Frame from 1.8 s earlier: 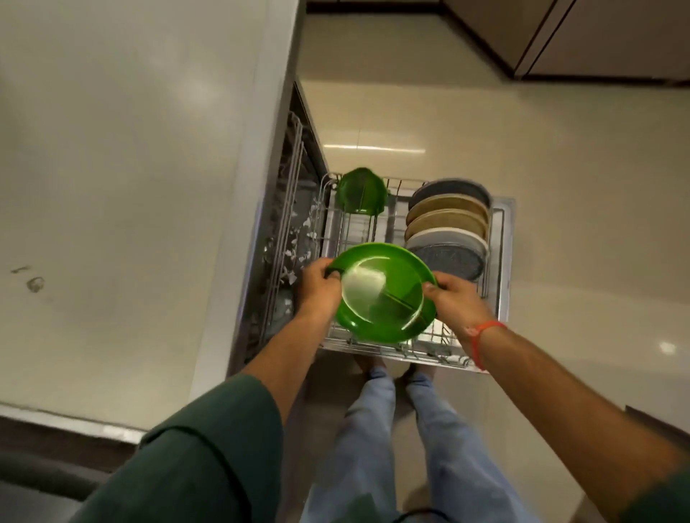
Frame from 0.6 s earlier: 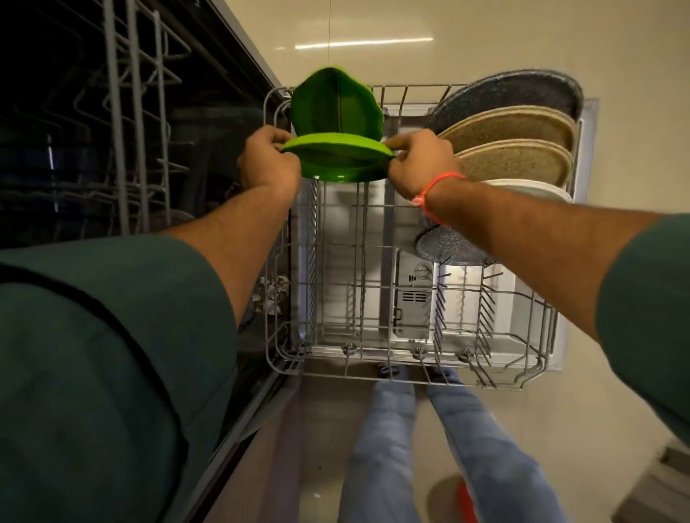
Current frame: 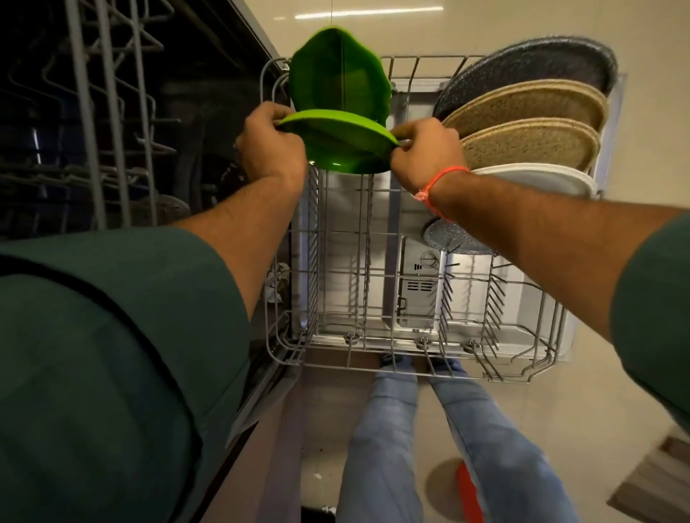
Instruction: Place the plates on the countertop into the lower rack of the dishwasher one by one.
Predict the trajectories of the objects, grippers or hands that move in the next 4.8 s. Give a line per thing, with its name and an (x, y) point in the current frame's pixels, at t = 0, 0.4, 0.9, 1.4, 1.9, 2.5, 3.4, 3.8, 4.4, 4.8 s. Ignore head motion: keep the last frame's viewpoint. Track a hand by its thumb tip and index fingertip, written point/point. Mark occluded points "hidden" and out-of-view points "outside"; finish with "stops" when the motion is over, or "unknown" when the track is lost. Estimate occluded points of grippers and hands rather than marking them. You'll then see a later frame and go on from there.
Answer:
round green plate: (339, 140) (336, 148) (333, 127) (340, 138) (344, 160) (337, 171) hidden hidden hidden hidden
left hand: (273, 141)/(293, 114) (275, 146)/(291, 125) (267, 141)/(283, 115) (278, 146)/(292, 122) (293, 160)/(300, 141) (347, 182)/(315, 159) unknown
right hand: (398, 150)/(386, 135) (391, 155)/(380, 141) (394, 125)/(380, 110) (395, 140)/(386, 122) (389, 168)/(386, 149) (384, 170)/(400, 133) unknown

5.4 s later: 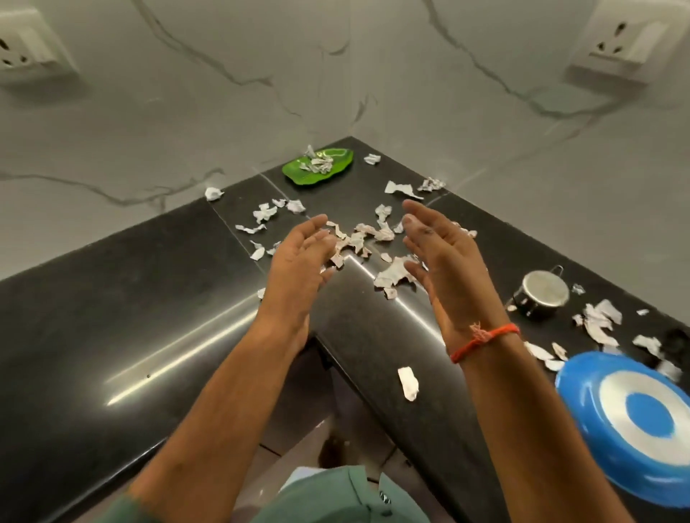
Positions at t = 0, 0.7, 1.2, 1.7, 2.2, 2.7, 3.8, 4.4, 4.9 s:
green leaf-shaped plate: (318, 166) (318, 166) (318, 166) (315, 182) (315, 180) (329, 152) (370, 174) (399, 173) (543, 270)
left hand: (333, 236)/(333, 217) (306, 177)/(304, 175) (309, 186)/(311, 172) (298, 178)/(295, 173) (300, 180)/(293, 179) (304, 140)/(315, 133) (335, 157)/(370, 148) (376, 142)/(392, 128) (502, 232)/(517, 222)
right hand: (404, 221)/(403, 199) (330, 145)/(333, 138) (322, 149)/(324, 149) (323, 163)/(325, 164) (329, 168)/(331, 169) (331, 161)/(333, 161) (390, 179)/(396, 168) (435, 172)/(461, 185) (600, 267)/(594, 255)

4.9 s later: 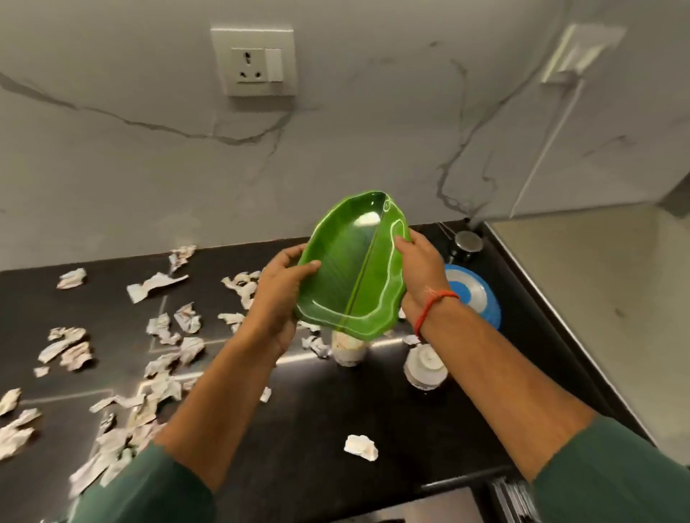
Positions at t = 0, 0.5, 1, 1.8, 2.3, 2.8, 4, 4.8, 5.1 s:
green leaf-shaped plate: (355, 265) (593, 329) outside outside outside outside (653, 490) (645, 490) (645, 492)
left hand: (317, 267)/(318, 251) (540, 293)/(557, 296) outside outside outside outside (633, 469)/(652, 470) (632, 466)/(638, 467) (633, 475)/(631, 459)
right hand: (391, 241)/(382, 236) (654, 306)/(631, 296) outside outside outside outside (672, 519)/(664, 510) (664, 517)/(655, 516) (663, 519)/(678, 522)

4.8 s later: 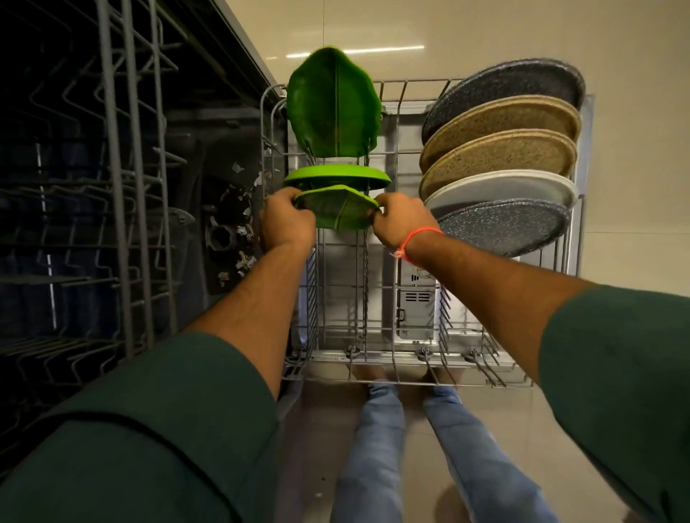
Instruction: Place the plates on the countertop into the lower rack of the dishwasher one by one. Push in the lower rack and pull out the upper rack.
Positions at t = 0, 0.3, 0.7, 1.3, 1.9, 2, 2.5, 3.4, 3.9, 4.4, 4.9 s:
left hand: (297, 214)/(304, 191) (310, 221)/(292, 194) (314, 214)/(307, 197) (303, 216)/(308, 202) (319, 227)/(303, 196) (322, 228)/(300, 195) (360, 274)/(316, 237) (575, 348)/(502, 329) (511, 332)/(508, 321) (626, 308)/(607, 304) (591, 346)/(593, 334)
right hand: (370, 212)/(369, 216) (371, 223)/(383, 185) (371, 207)/(360, 199) (355, 194)/(349, 194) (363, 221)/(364, 175) (364, 225)/(366, 177) (409, 273)/(429, 219) (622, 325)/(613, 271) (621, 213)/(588, 213) outside/(665, 155) (627, 151)/(604, 191)

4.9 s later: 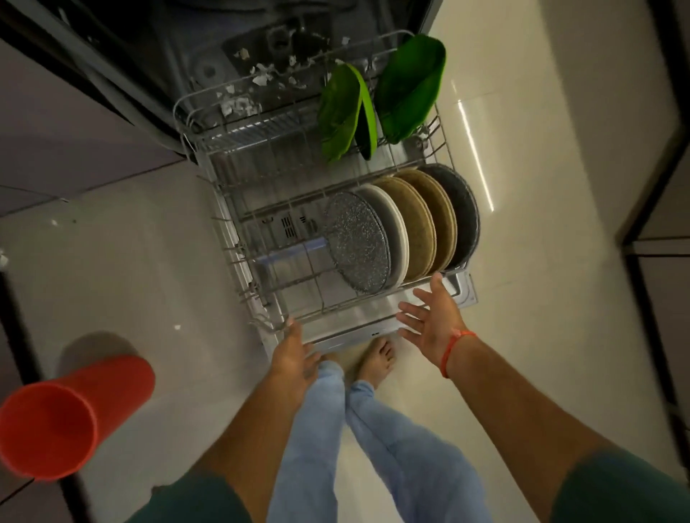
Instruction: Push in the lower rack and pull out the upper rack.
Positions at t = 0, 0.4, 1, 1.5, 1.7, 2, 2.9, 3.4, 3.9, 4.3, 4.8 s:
lower dishwasher rack: (323, 183) (323, 183) (326, 180) (307, 130) (300, 102) (292, 64) (275, 14) (273, 5) (283, 39) stops
left hand: (298, 319)/(308, 333) (295, 310)/(307, 330) (294, 283)/(316, 312) (273, 228)/(306, 257) (265, 203)/(299, 217) (249, 165)/(283, 199) (207, 62)/(256, 100) (195, 19)/(239, 57) (207, 11)/(254, 37) (261, 16)/outside outside
right hand: (434, 271)/(408, 289) (442, 259)/(418, 289) (457, 248)/(416, 274) (439, 191)/(399, 221) (430, 161)/(393, 195) (416, 117)/(383, 160) (375, 17)/(355, 68) (360, 8)/(347, 55) outside/(324, 32) outside outside

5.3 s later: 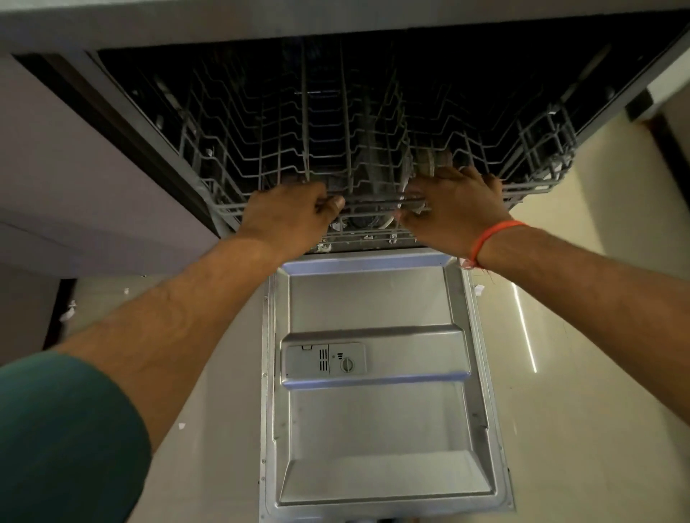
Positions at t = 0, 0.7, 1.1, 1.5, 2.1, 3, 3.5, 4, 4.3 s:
upper dishwasher rack: (361, 135) (374, 170) (375, 189) (381, 213) (392, 287) (401, 328) outside stops
left hand: (343, 195)/(322, 213) (364, 281)/(356, 269) (371, 310)/(346, 323) (372, 347)/(344, 356) (386, 495)/(353, 470) outside/(355, 493) outside unknown
right hand: (396, 209)/(403, 187) (397, 278)/(420, 294) (412, 309)/(429, 319) (418, 349)/(443, 354) (446, 496)/(460, 470) outside/(462, 505) outside unknown

